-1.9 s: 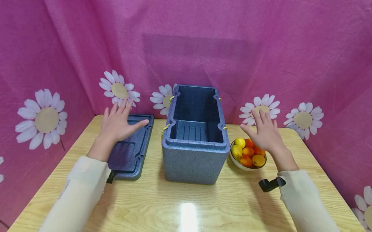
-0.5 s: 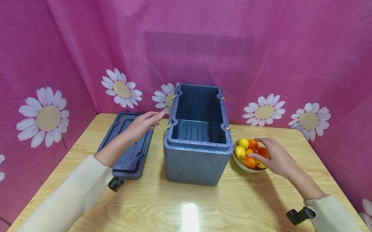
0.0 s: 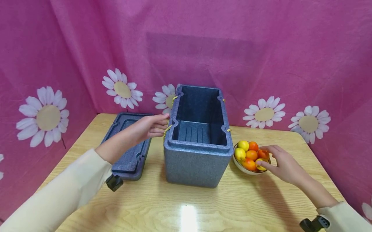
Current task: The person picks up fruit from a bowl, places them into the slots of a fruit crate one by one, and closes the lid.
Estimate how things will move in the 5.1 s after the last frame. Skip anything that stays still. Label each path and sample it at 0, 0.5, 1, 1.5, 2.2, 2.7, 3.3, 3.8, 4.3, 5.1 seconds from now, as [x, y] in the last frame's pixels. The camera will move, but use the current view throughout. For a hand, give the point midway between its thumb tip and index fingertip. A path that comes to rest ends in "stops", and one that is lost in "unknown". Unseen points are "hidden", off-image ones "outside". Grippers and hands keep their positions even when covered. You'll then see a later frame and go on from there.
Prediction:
small yellow fruit: [262, 165] [262, 165] [262, 165] [261, 163] [261, 163] [261, 158] [257, 148] [251, 136] [247, 119] [230, 100]
right hand: [257, 155] [258, 155] [258, 158] [258, 163] [258, 163] [258, 157] [254, 147] [250, 135] [247, 118] [230, 98]

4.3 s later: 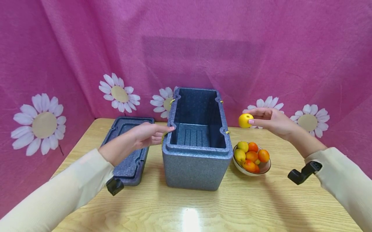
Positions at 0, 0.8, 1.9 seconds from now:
small yellow fruit: [246, 121] [228, 101] [196, 86]
right hand: [246, 119] [228, 100] [199, 85]

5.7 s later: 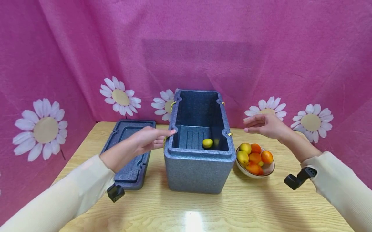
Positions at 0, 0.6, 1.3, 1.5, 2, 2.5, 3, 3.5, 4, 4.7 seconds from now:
small orange tangerine: [267, 157] [267, 157] [267, 157] [267, 156] [267, 151] [259, 147] [251, 141] [246, 134] [242, 126] [239, 115]
right hand: [243, 127] [262, 148] [262, 155] [263, 154] [263, 149] [256, 145] [249, 139] [244, 132] [241, 125] [239, 114]

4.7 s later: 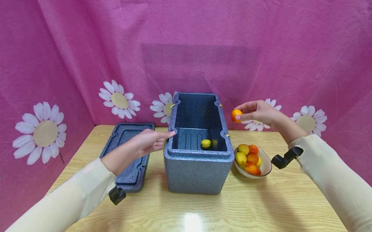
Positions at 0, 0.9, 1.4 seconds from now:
small orange tangerine: [237, 116] [224, 104] [216, 101]
right hand: [236, 116] [223, 104] [216, 99]

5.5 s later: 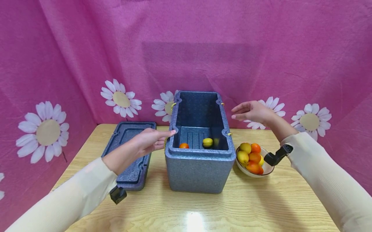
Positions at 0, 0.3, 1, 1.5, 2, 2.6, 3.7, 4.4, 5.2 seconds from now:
small orange tangerine: [255, 148] [255, 148] [255, 148] [255, 148] [256, 148] [256, 144] [245, 130] [242, 122] [237, 114]
right hand: [232, 115] [240, 126] [253, 140] [252, 146] [252, 145] [253, 140] [245, 127] [241, 120] [236, 112]

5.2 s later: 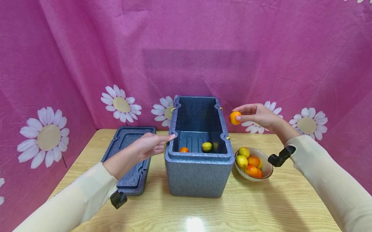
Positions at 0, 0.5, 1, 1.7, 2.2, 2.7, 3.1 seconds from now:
small orange tangerine: [235, 118] [232, 113] [229, 111] [221, 108] [213, 108] [206, 105] [200, 102]
right hand: [235, 116] [232, 111] [229, 109] [221, 106] [214, 105] [208, 103] [201, 100]

